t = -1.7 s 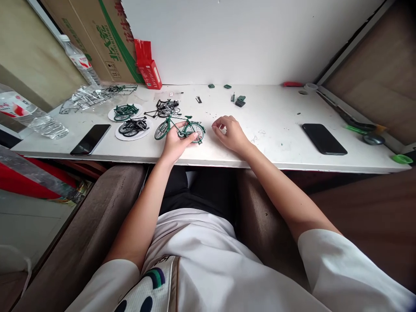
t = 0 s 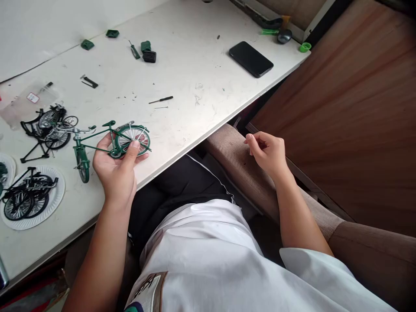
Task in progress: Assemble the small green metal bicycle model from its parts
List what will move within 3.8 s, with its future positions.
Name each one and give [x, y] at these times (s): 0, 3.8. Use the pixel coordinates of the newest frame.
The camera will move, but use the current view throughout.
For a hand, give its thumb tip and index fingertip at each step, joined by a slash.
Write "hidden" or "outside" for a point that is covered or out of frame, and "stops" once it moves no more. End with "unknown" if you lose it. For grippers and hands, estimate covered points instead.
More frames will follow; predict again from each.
left hand: [142, 142]/[118, 133] [128, 141]/[124, 132]
right hand: [247, 135]/[245, 145] [198, 164]/[201, 161]

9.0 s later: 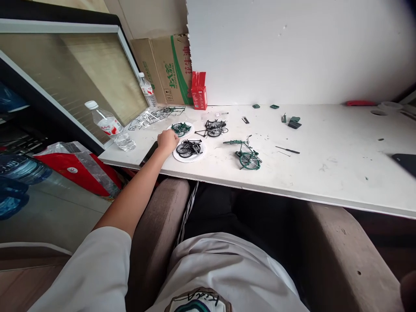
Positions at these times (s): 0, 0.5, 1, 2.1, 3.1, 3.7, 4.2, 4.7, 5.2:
green metal bicycle model: [244, 154] [244, 154] [244, 154] [246, 155] [241, 143] [237, 144] [234, 144] [229, 142] [225, 140]
left hand: [177, 140]/[178, 142] [178, 141]/[177, 140] [197, 131]/[195, 133] [270, 153]/[266, 153] [255, 157]/[244, 153] [252, 147]/[245, 150] [246, 147]/[242, 145] [245, 151]/[241, 146] [242, 148]/[237, 143]

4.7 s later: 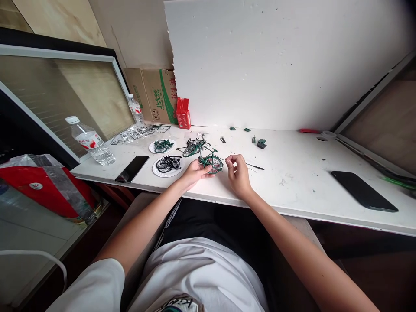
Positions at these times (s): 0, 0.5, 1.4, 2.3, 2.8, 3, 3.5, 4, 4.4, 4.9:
right hand: [228, 160]/[227, 161] [222, 164]/[221, 165] [226, 161]/[225, 165] [230, 171]/[226, 172] [227, 173]/[225, 177] [226, 173]/[226, 176] [224, 166]/[223, 167] [222, 168]/[221, 168] stops

